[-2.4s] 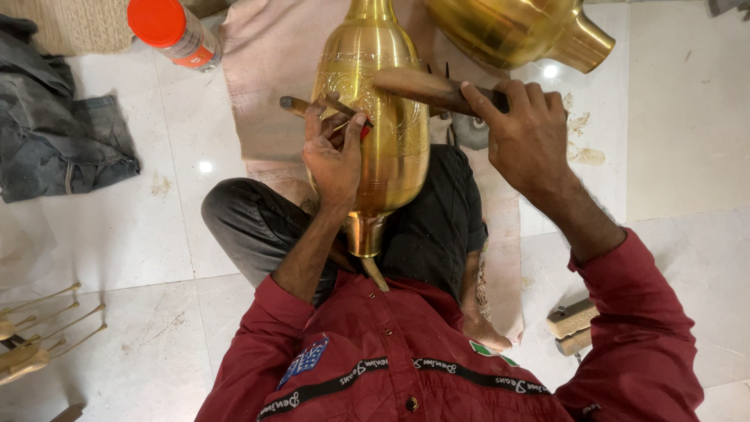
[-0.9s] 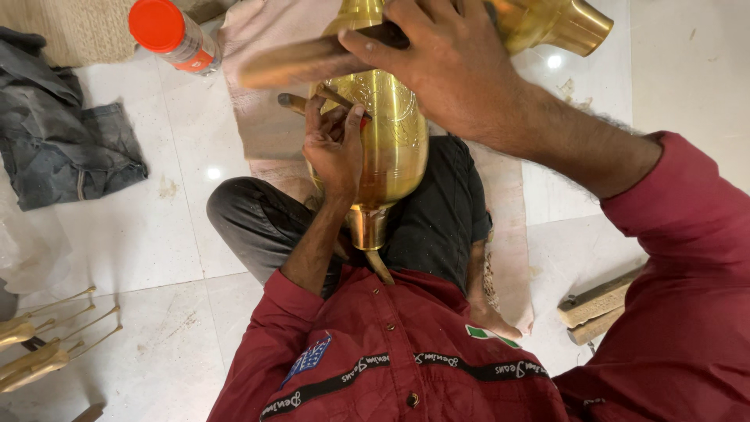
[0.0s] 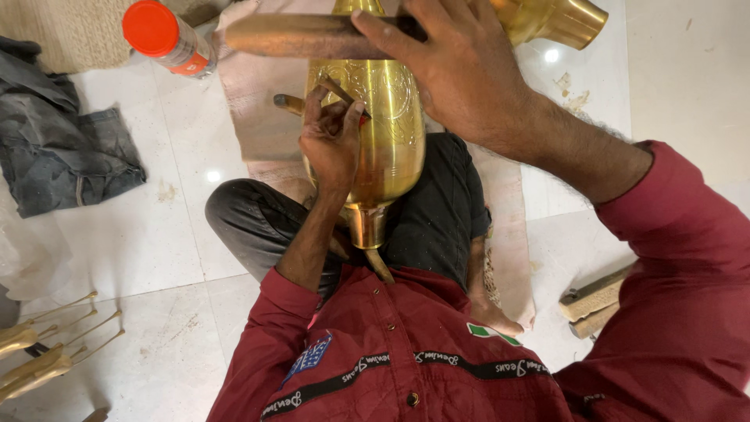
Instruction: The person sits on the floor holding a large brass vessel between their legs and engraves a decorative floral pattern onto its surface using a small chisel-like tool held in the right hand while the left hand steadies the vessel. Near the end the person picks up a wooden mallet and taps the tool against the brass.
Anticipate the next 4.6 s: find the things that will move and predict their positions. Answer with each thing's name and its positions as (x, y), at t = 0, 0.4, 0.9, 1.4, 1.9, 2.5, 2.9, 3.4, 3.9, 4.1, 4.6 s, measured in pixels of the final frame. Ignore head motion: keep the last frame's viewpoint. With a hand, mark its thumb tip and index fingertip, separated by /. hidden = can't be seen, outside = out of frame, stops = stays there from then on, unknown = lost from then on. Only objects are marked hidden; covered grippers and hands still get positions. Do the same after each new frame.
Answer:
wooden mallet stick: (346, 36) (360, 42) (372, 45) (399, 49) (403, 50) (419, 55) (435, 37) (428, 57) (429, 61) (429, 61) (442, 63)
small metal chisel: (343, 95) (347, 96) (353, 95) (360, 93) (362, 91) (368, 92) (371, 91) (375, 93) (376, 96) (377, 95) (382, 93)
left hand: (358, 106)/(332, 83) (362, 106)/(339, 82) (363, 104)/(343, 79) (369, 105)/(349, 73) (372, 105)/(358, 74) (376, 105)/(363, 71) (377, 104)/(366, 69) (379, 106)/(373, 73) (381, 107)/(372, 71) (381, 108)/(372, 75) (385, 108)/(381, 73)
right hand: (411, 54)/(374, 32) (427, 57)/(383, 32) (435, 57)/(388, 24) (451, 54)/(410, 36) (466, 61)/(423, 31) (478, 69)/(438, 37) (475, 75)/(450, 31) (474, 75)/(453, 37) (474, 81)/(452, 47) (473, 84)/(454, 48) (484, 87)/(466, 45)

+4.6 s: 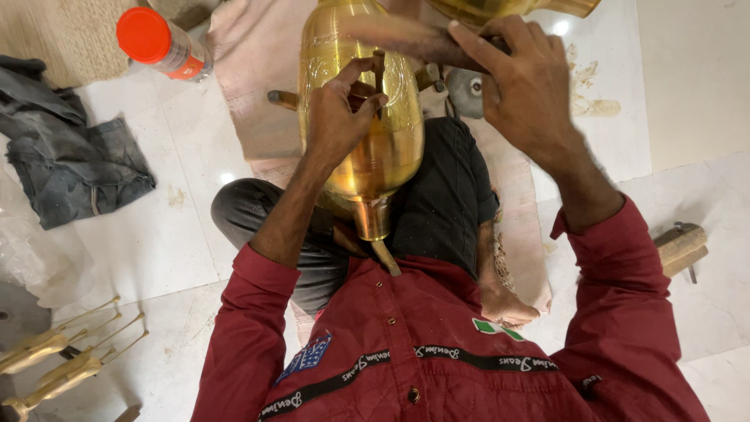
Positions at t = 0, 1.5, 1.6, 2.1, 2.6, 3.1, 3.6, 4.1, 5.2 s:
wooden mallet stick: (436, 45) (453, 74) (457, 63) (489, 69) (486, 97) (461, 98) (495, 95) (480, 87) (462, 112)
small metal chisel: (379, 82) (397, 92) (398, 94) (402, 96) (406, 98) (410, 102) (409, 108) (410, 104) (417, 113)
left hand: (382, 97)/(376, 61) (391, 109)/(397, 73) (394, 107)/(400, 71) (398, 111)/(403, 73) (401, 114)/(409, 77) (402, 118)/(413, 88) (401, 119)/(418, 88) (399, 118)/(415, 85) (402, 131)/(422, 105)
right hand: (482, 67)/(459, 24) (489, 105)/(484, 53) (486, 109)/(479, 61) (484, 114)/(487, 67) (483, 126)/(496, 76) (485, 137)/(491, 97) (481, 145)/(506, 98) (486, 136)/(500, 90) (476, 158)/(491, 118)

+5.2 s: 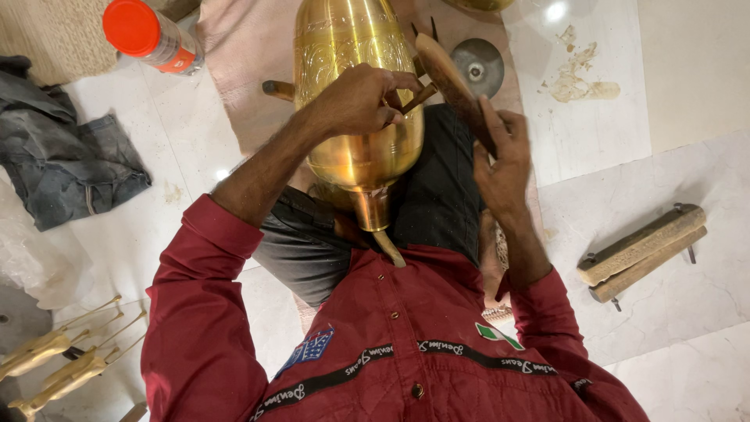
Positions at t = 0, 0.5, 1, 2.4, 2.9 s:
wooden mallet stick: (461, 98) (481, 116) (496, 118) (458, 135) (465, 140)
small metal chisel: (415, 101) (414, 109) (417, 116) (415, 126) (419, 129)
left hand: (400, 119)/(420, 92) (386, 118)/(421, 96) (398, 128)/(427, 102) (398, 138)/(424, 116) (398, 141)/(424, 120)
right hand: (476, 145)/(490, 103) (474, 155)/(493, 111) (468, 163)/(494, 124) (468, 178)/(492, 147) (464, 187)/(486, 151)

